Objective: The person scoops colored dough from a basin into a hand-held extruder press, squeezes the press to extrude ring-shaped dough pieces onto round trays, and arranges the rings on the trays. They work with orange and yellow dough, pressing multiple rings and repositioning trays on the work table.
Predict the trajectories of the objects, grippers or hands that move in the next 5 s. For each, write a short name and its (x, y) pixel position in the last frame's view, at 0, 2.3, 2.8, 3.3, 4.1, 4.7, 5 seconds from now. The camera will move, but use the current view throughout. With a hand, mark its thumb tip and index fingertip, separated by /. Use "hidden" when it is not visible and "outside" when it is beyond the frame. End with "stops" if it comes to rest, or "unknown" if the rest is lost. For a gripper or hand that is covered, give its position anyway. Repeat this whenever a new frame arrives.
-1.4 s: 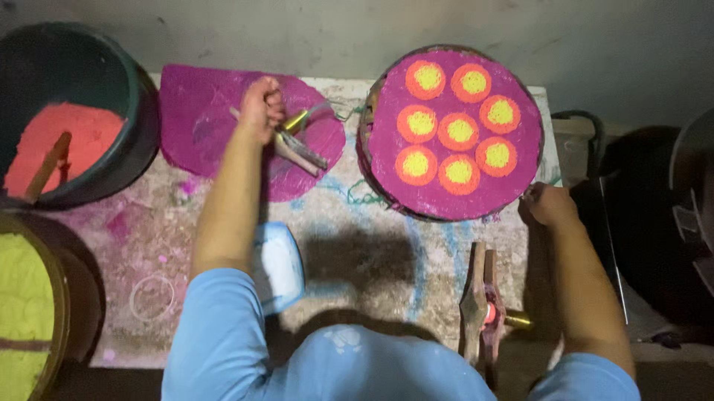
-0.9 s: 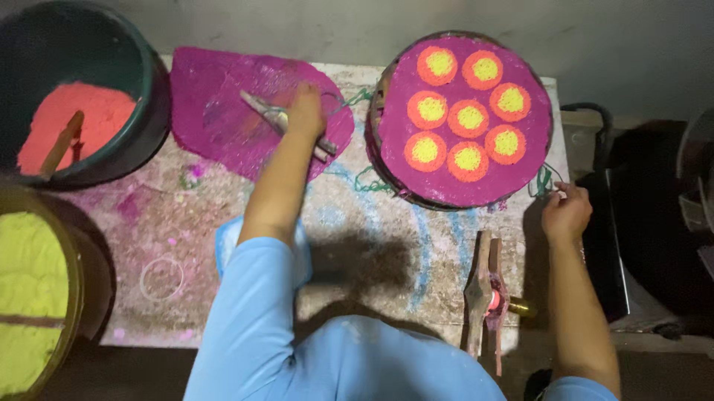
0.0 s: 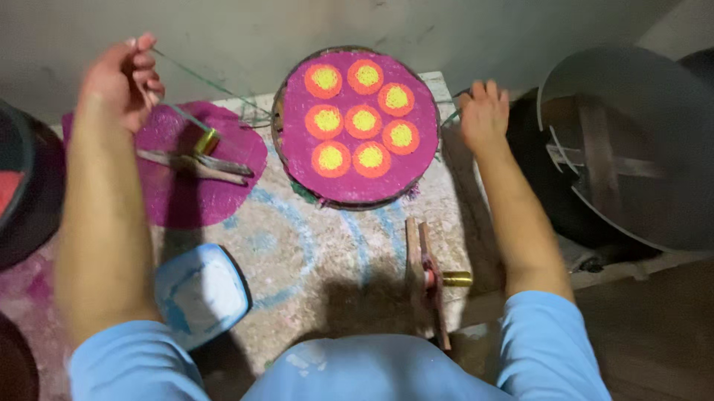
round tray of orange and yellow dough rings: (357, 126) (702, 106) (620, 128) (659, 144) (620, 138) stops
large metal pot lid: (634, 147) (634, 147) (634, 147) (634, 147) (660, 145) (698, 130) (675, 134)
right hand: (460, 94)/(464, 93) outside outside outside outside outside outside

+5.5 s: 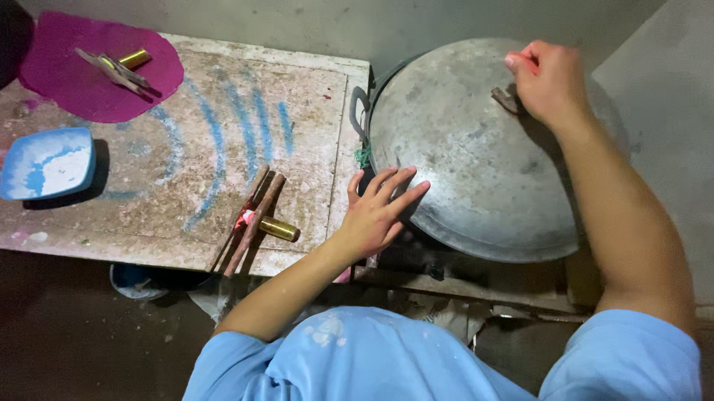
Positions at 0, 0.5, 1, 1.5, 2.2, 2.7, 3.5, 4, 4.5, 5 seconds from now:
large metal pot lid: (491, 150) (476, 150) (474, 149) (454, 138) hidden hidden hidden hidden hidden hidden
left hand: (399, 225)/(425, 185) (411, 213)/(426, 180) (411, 218)/(427, 182) (393, 219)/(403, 177) (62, 282)/(59, 262) (48, 251)/(43, 232) outside outside outside outside
right hand: (510, 60)/(521, 65) (504, 65)/(517, 73) (502, 66)/(509, 72) (518, 70)/(532, 47) (195, 220)/(195, 206) (158, 205)/(158, 197) outside outside outside outside

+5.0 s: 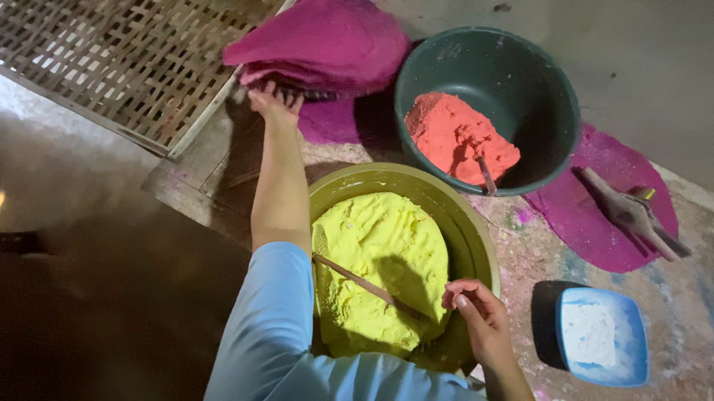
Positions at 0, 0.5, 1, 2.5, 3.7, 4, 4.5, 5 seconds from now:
round woven bamboo tray with green strings: (307, 89) (325, 60) (536, 265) (554, 319) (554, 319) (553, 321) (569, 323) (555, 302)
round magenta liner sheet: (602, 200) (602, 200) (602, 200) (589, 183) (660, 296) (575, 324) (590, 327) (585, 313)
stack of magenta liner sheets: (321, 47) (294, 23) (306, 106) stops
wooden extruder press with yellow dough: (627, 212) (627, 212) (627, 212) (705, 274) outside outside outside outside
left hand: (262, 60)/(267, 62) (275, 18)/(277, 25) (452, 365)/(447, 277) (538, 175)/(517, 175) (613, 198)/(609, 184) (511, 266)/(501, 239) (510, 277)/(485, 254) (516, 328)/(508, 311)
right hand: (458, 298)/(449, 290) (490, 304)/(481, 297) outside/(686, 297) (698, 317)/outside outside outside outside (664, 362)/(671, 366)

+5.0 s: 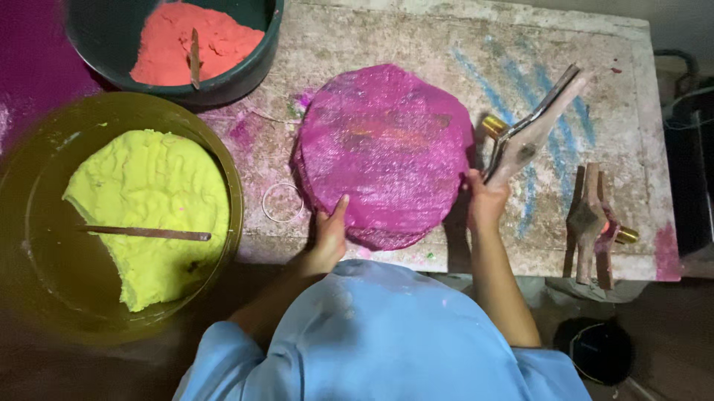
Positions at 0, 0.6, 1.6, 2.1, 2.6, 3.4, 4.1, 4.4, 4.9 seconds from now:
round woven bamboo tray with green strings: (379, 159) (398, 148) (422, 156) (414, 151) stops
round magenta liner sheet: (384, 154) (403, 143) (426, 153) (418, 159) stops
wooden extruder press with yellow dough: (524, 145) (528, 160) (533, 167) (565, 153) (438, 158) (182, 249) outside (15, 249) (66, 219)
olive basin of yellow dough: (117, 217) (117, 217) (117, 217) (117, 217) (117, 217) (117, 217) (139, 222) (135, 230) (178, 216)
left hand: (345, 196)/(341, 186) (367, 191)/(357, 172) (369, 191)/(367, 175) (303, 219)/(299, 213) (413, 203)/(420, 169) (125, 265)/(145, 235) (50, 286)/(33, 286) (61, 243)/(39, 237) (127, 229)/(105, 217)
right hand: (473, 167)/(483, 168) (516, 186)/(551, 179) (499, 186)/(523, 178) (550, 194)/(564, 186) (471, 205)/(476, 194) (274, 215)/(267, 190) (251, 199)/(259, 178) (247, 224)/(252, 212) (282, 203)/(290, 188)

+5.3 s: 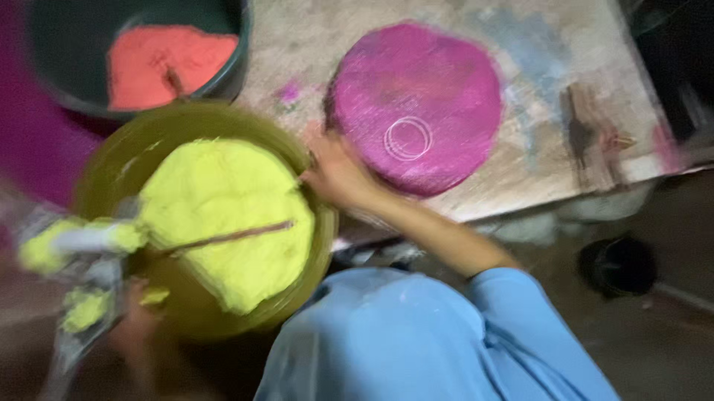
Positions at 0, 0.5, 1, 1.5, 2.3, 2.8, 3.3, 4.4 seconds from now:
wooden extruder press with yellow dough: (87, 273) (138, 230) (117, 213) (122, 198) (221, 211) (135, 156) (150, 155) (126, 181)
long flat dough spatula: (229, 237) (212, 238) (161, 225) (225, 267) (168, 276) (167, 231) (165, 225) (146, 219)
left hand: (146, 284)/(119, 273) (170, 254)/(126, 236) (155, 237)/(144, 224) (155, 220)/(144, 209) (233, 230)/(223, 187) (162, 183)/(102, 140) (162, 178)/(114, 131) (166, 201)/(102, 156)
right hand: (305, 176)/(310, 141) (266, 228)/(260, 218) (223, 231)/(202, 208) (267, 273)/(258, 260) (241, 248)/(218, 227) (233, 245)/(209, 214) (241, 237)/(231, 212) (238, 236)/(221, 209)

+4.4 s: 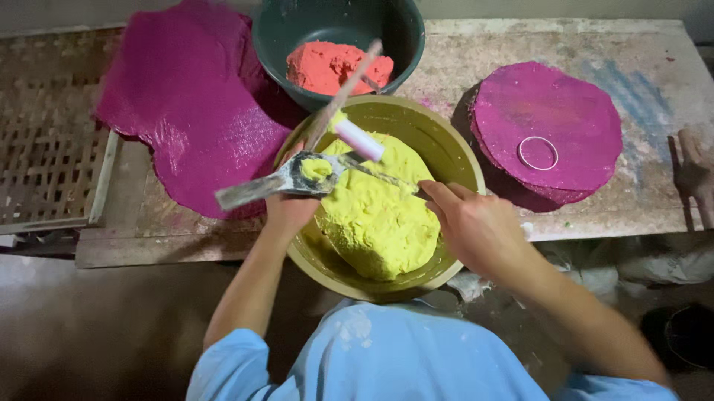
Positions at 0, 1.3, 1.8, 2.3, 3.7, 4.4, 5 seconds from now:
wooden extruder press with yellow dough: (316, 158) (645, 180) (606, 142) (678, 121) (633, 142) (574, 137) (568, 136)
long flat dough spatula: (382, 177) (361, 237) stops
left hand: (341, 180)/(307, 135) (602, 189)/(593, 173) (583, 163)/(588, 132) (493, 142)/(486, 124) (522, 144)/(507, 127) (491, 106)/(502, 102) (487, 106)/(498, 106)
right hand: (426, 210)/(415, 185) outside (667, 189)/(608, 161) (654, 179)/(639, 141) (652, 188)/(612, 171) (615, 141)/(606, 183) (602, 141)/(600, 164)

